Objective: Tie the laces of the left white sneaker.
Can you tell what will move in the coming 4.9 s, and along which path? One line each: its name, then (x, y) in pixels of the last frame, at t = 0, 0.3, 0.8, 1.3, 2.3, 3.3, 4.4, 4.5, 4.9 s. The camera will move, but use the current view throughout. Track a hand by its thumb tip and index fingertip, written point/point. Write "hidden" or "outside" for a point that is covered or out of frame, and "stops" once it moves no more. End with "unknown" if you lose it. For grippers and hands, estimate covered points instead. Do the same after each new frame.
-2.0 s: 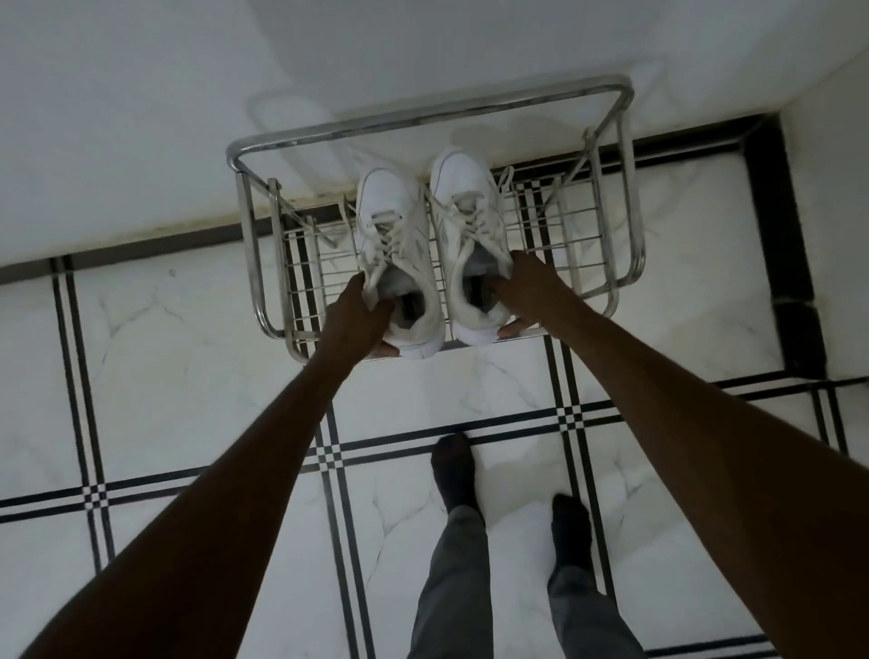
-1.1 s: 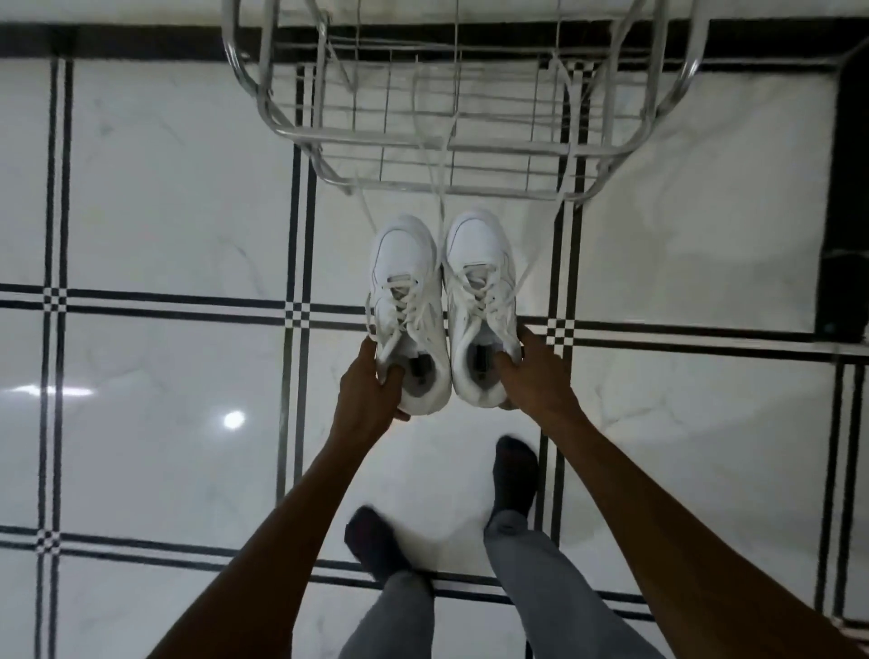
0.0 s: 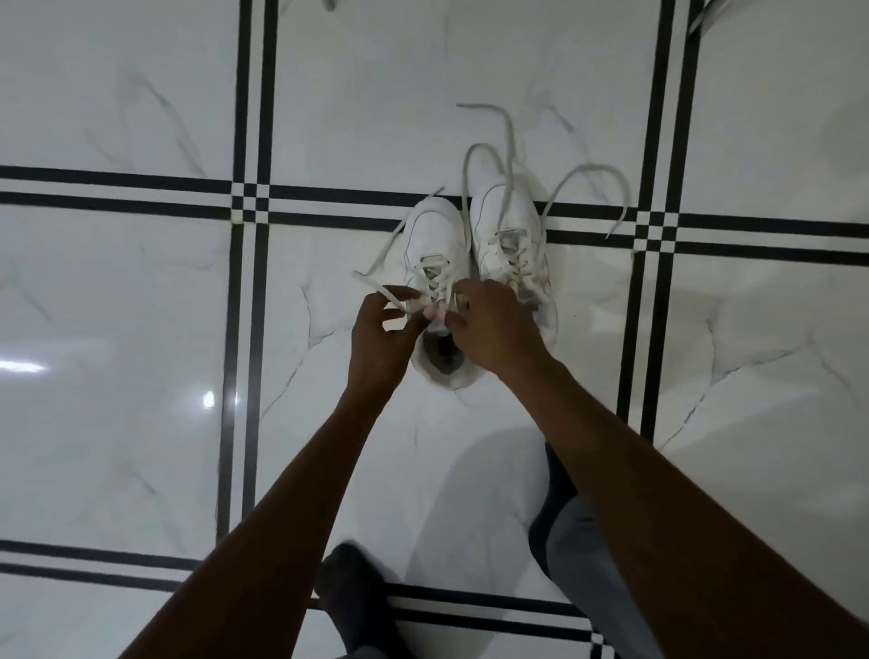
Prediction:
white lace-up sneaker (left foot): (439, 288) (425, 276) (412, 262) (410, 272) (407, 294) (408, 278) (416, 267) stops
left hand: (431, 308)/(414, 294) (413, 281)/(410, 280) (381, 245)/(375, 244) (378, 236)/(364, 231) (352, 159)/(377, 173) (322, 184)/(335, 225) (385, 254)/(384, 255) (373, 256)/(376, 252) (351, 267)/(366, 254)
right hand: (448, 310)/(458, 304) (446, 298)/(439, 282) (405, 235)/(421, 242) (422, 220)/(429, 221) (364, 238)/(366, 243) (397, 190)/(407, 187) (429, 230)/(430, 235) (434, 232)/(441, 233) (464, 233)/(468, 228)

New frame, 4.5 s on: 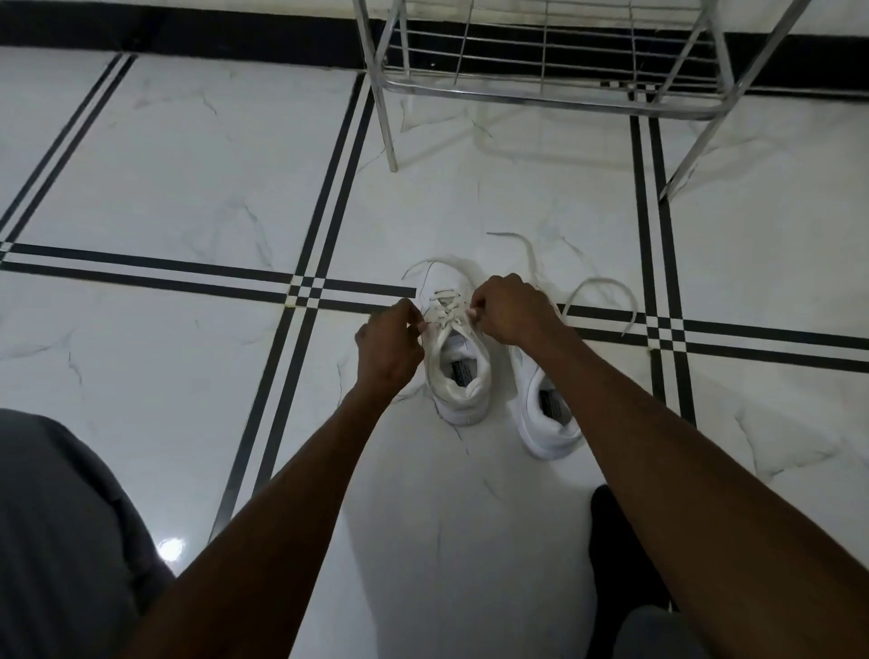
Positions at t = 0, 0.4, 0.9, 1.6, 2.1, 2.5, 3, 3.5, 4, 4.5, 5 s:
left hand: (414, 329)/(417, 326) (392, 339)/(407, 328) (415, 333)/(422, 330) (382, 354)/(401, 346) (399, 340)/(416, 338) (401, 342)/(415, 338) (400, 332)/(410, 339) (418, 269)/(431, 290) (413, 295)/(433, 262) (431, 290)/(428, 280) (431, 289)/(419, 280)
right hand: (471, 310)/(476, 314) (497, 314)/(500, 313) (477, 323)/(473, 327) (492, 321)/(485, 326) (483, 321)/(476, 327) (478, 319)/(472, 320) (470, 321)/(473, 337) (465, 263)/(448, 264) (457, 283)/(464, 276) (446, 292)/(442, 288) (438, 279)/(439, 281)

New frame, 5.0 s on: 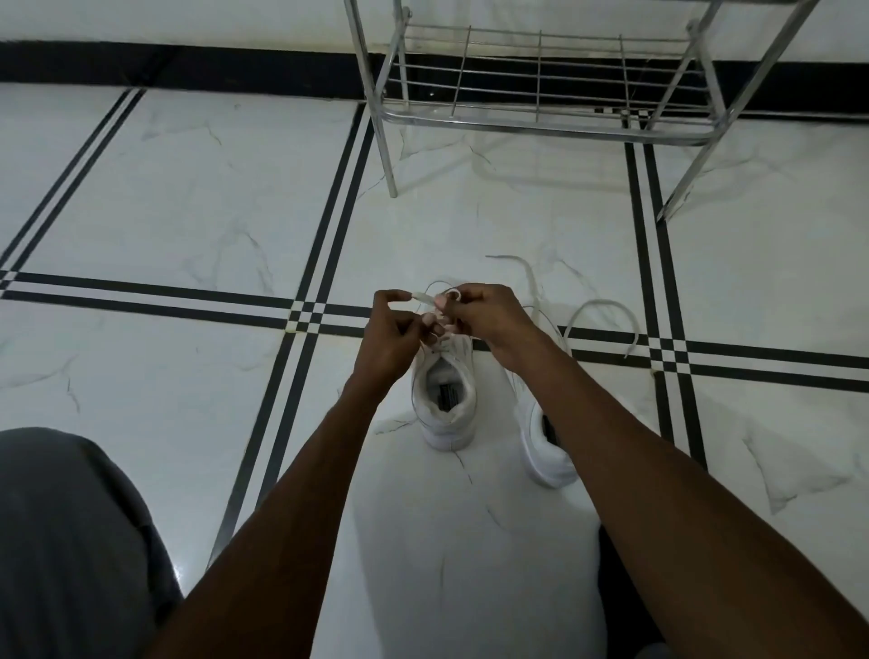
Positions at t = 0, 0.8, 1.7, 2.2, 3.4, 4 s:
left hand: (431, 315)/(419, 306) (418, 315)/(432, 292) (381, 340)/(385, 338) (380, 344)/(377, 341) (415, 346)/(418, 336) (406, 345)/(406, 363)
right hand: (438, 305)/(439, 307) (451, 313)/(457, 309) (488, 333)/(507, 331) (501, 338)/(507, 329) (476, 344)/(469, 342) (478, 344)/(482, 349)

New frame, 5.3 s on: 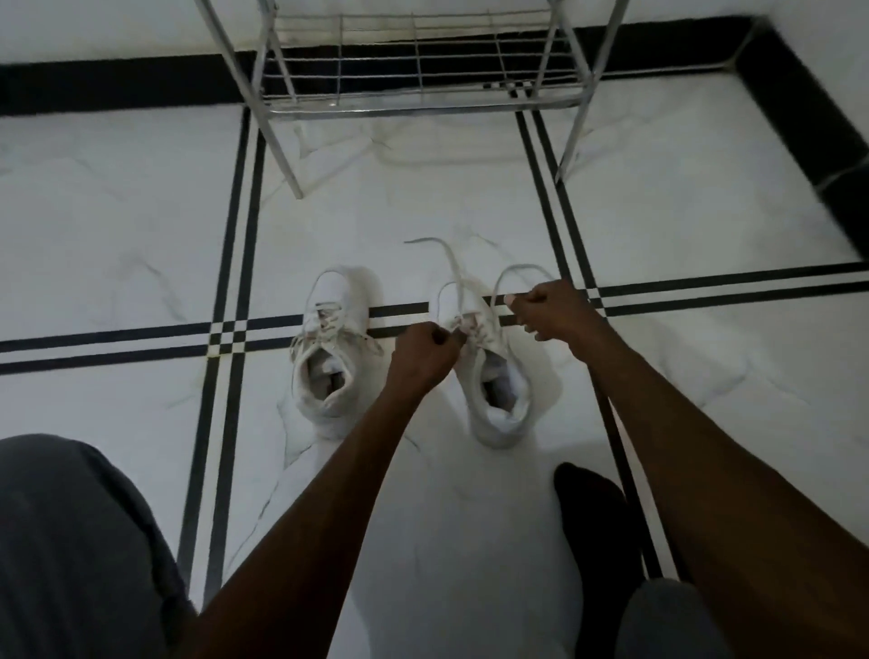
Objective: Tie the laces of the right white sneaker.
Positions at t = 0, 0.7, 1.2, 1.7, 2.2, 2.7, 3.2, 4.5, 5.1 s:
white lace-up sneaker (right foot): (483, 363) (479, 356) (460, 351) (457, 352) (453, 352) (452, 351) (450, 351) (455, 348) (456, 348)
left hand: (467, 324)/(448, 357) (464, 333)/(449, 338) (426, 329)/(425, 325) (434, 284)/(428, 298) (429, 286)/(440, 316) (428, 299)/(436, 305) (403, 291)/(396, 291) (429, 331)/(428, 334) (411, 337)/(411, 340)
right hand: (506, 296)/(516, 318) (484, 319)/(489, 317) (471, 301)/(480, 307) (449, 309)/(441, 303) (425, 309)/(437, 326) (448, 302)/(448, 296) (447, 302)/(450, 291) (481, 328)/(485, 333) (504, 337)/(497, 330)

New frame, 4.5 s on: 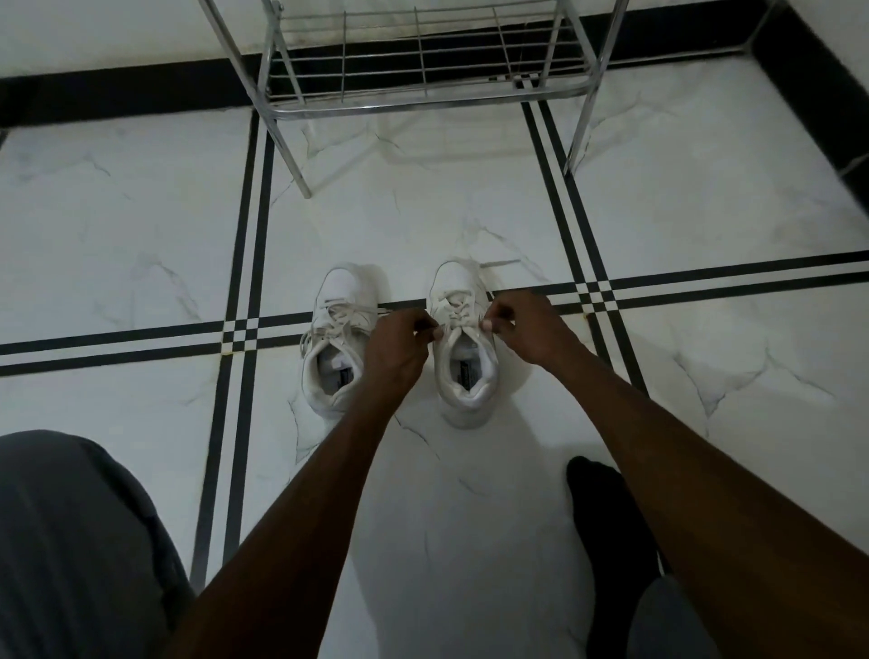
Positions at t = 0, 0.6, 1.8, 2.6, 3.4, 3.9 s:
left hand: (435, 326)/(435, 329) (417, 332)/(417, 335) (411, 346)/(431, 344) (421, 328)/(429, 343) (429, 268)/(446, 275) (439, 294)/(442, 282)
right hand: (487, 323)/(492, 327) (511, 332)/(504, 325) (494, 332)/(493, 333) (486, 327)/(489, 336) (472, 272)/(457, 261) (463, 287)/(464, 283)

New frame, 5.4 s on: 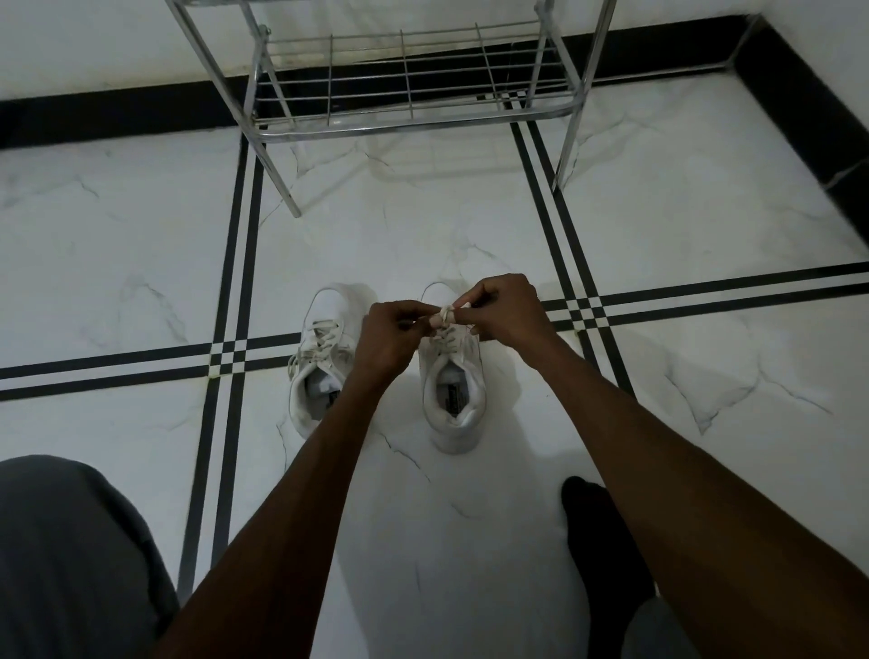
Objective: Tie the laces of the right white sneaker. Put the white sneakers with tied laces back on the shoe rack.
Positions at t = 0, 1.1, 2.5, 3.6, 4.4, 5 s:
white lace-up sneaker (left foot): (324, 361) (324, 361) (324, 361) (339, 366) (342, 176) outside
white lace-up sneaker (right foot): (451, 367) (451, 365) (450, 366) (406, 353) (441, 233) outside
left hand: (437, 320)/(438, 316) (374, 357)/(387, 351) (368, 324)/(353, 307) (338, 385)/(320, 368) (332, 279)/(327, 265) outside
right hand: (449, 317)/(459, 311) (508, 344)/(532, 348) (470, 401)/(473, 360) (417, 365)/(424, 352) (465, 248)/(462, 236) outside

